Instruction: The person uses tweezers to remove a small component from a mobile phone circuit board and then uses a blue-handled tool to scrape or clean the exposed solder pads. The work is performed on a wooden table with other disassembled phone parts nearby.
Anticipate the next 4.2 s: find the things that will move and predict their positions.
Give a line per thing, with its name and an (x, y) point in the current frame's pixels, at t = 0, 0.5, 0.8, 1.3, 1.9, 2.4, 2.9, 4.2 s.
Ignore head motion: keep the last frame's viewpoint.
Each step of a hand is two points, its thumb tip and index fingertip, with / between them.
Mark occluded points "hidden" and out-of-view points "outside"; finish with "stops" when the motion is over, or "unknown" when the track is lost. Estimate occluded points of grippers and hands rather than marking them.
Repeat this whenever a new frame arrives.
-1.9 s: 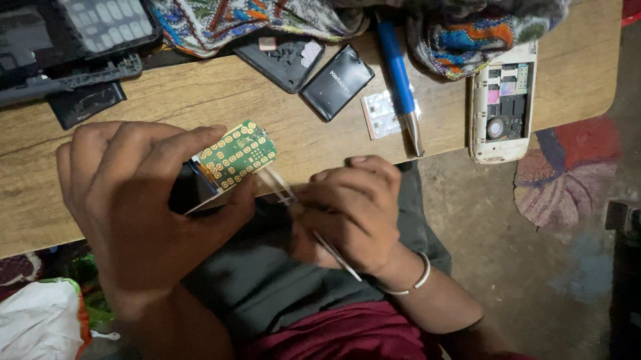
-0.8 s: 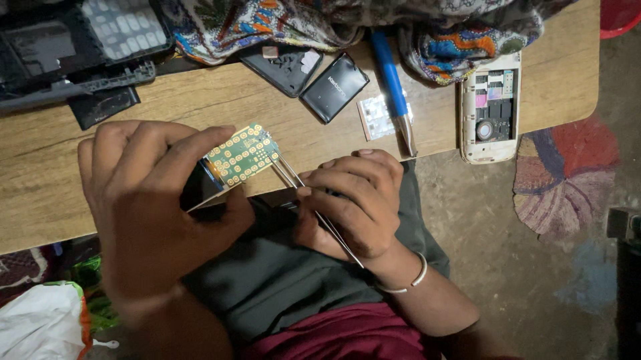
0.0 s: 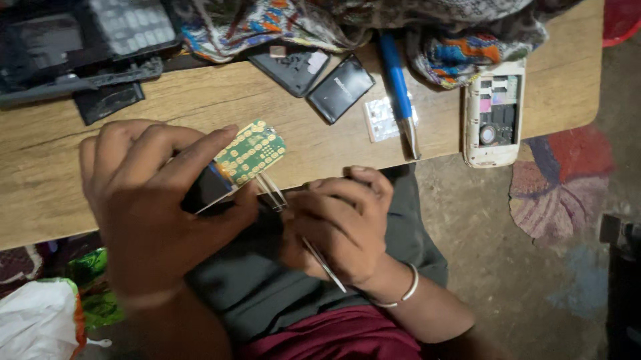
metal tweezers: (299, 231) (302, 230) (301, 232) (300, 232) (317, 219) (316, 220) (308, 228) (311, 228)

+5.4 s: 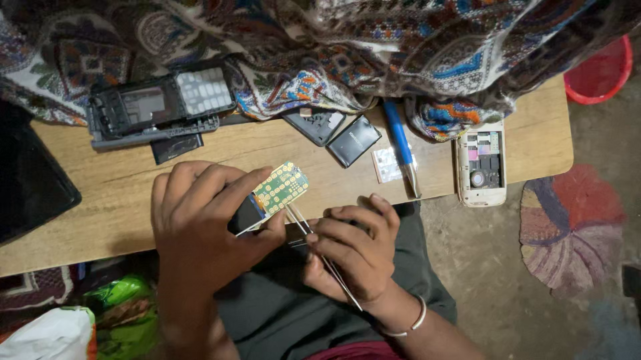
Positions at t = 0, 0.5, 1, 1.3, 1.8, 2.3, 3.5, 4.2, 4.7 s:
green phone circuit board with screen: (266, 198) (265, 197) (265, 198) (266, 198) (266, 199) (263, 202) (247, 151) (264, 198) (263, 195)
metal tweezers: (324, 256) (330, 251) (336, 247) (335, 244) (330, 255) (330, 249) (330, 215) (327, 247) (321, 254)
left hand: (277, 213)/(267, 171) (277, 213)/(266, 171) (276, 212)/(265, 174) (278, 213)/(265, 173) (272, 208)/(262, 175) (274, 213)/(262, 179) (262, 164)/(242, 114) (278, 211)/(261, 169) (275, 210)/(261, 169)
right hand: (315, 239)/(320, 233) (314, 239)/(318, 233) (318, 236)/(323, 230) (316, 238)/(322, 230) (315, 240)/(321, 233) (318, 239)/(324, 231) (316, 204)/(324, 197) (314, 235)/(320, 229) (308, 237)/(314, 231)

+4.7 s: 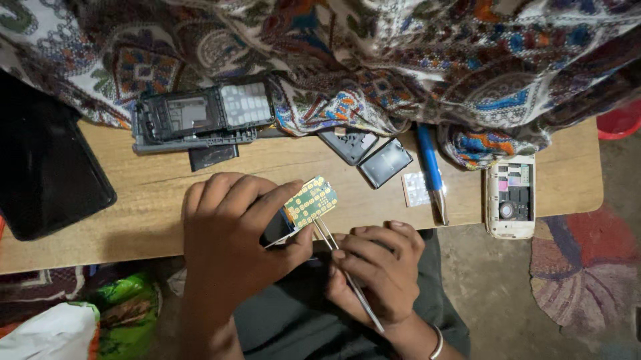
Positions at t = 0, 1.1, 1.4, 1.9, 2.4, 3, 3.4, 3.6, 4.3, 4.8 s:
metal tweezers: (349, 275) (358, 266) (363, 263) (355, 266) (337, 280) (342, 276) (351, 269) (361, 262) (356, 265) (356, 266)

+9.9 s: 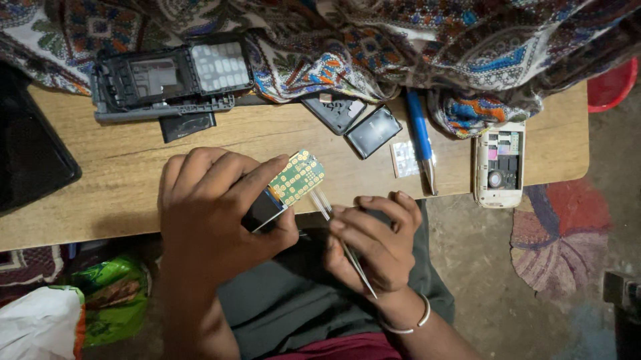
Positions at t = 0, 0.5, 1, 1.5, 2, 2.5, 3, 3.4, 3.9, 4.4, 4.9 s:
metal tweezers: (344, 244) (349, 236) (366, 238) (336, 222) (324, 234) (324, 240) (359, 213) (351, 202) (347, 214) (359, 222) (327, 255)
right hand: (330, 232)/(340, 226) (334, 227)/(340, 220) (368, 248)/(367, 217) (310, 227)/(322, 231) (302, 246)/(314, 237) (303, 244)/(315, 239) (334, 213)/(339, 200) (329, 213)/(317, 189) (327, 215)/(318, 200) (330, 227)/(341, 211) (325, 250)/(333, 246)

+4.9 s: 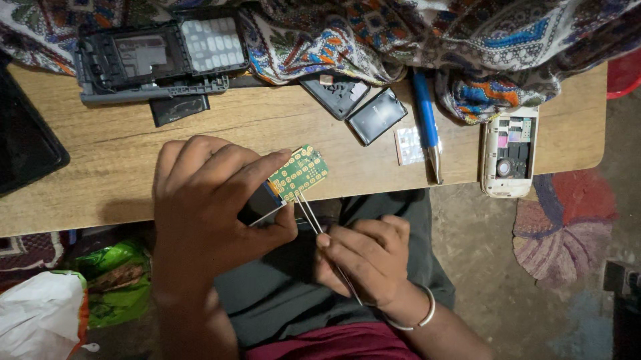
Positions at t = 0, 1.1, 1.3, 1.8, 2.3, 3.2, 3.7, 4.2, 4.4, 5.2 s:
metal tweezers: (329, 246) (327, 251) (340, 242) (349, 232) (350, 232) (339, 241) (349, 226) (350, 231) (338, 242) (367, 222)
right hand: (326, 241)/(334, 237) (328, 243)/(332, 236) (329, 243)/(330, 235) (335, 235)/(339, 227) (338, 233)/(342, 226) (329, 238)/(332, 233) (329, 233)/(338, 228) (339, 228)/(344, 224) (333, 230)/(339, 232) (354, 210)/(373, 221)

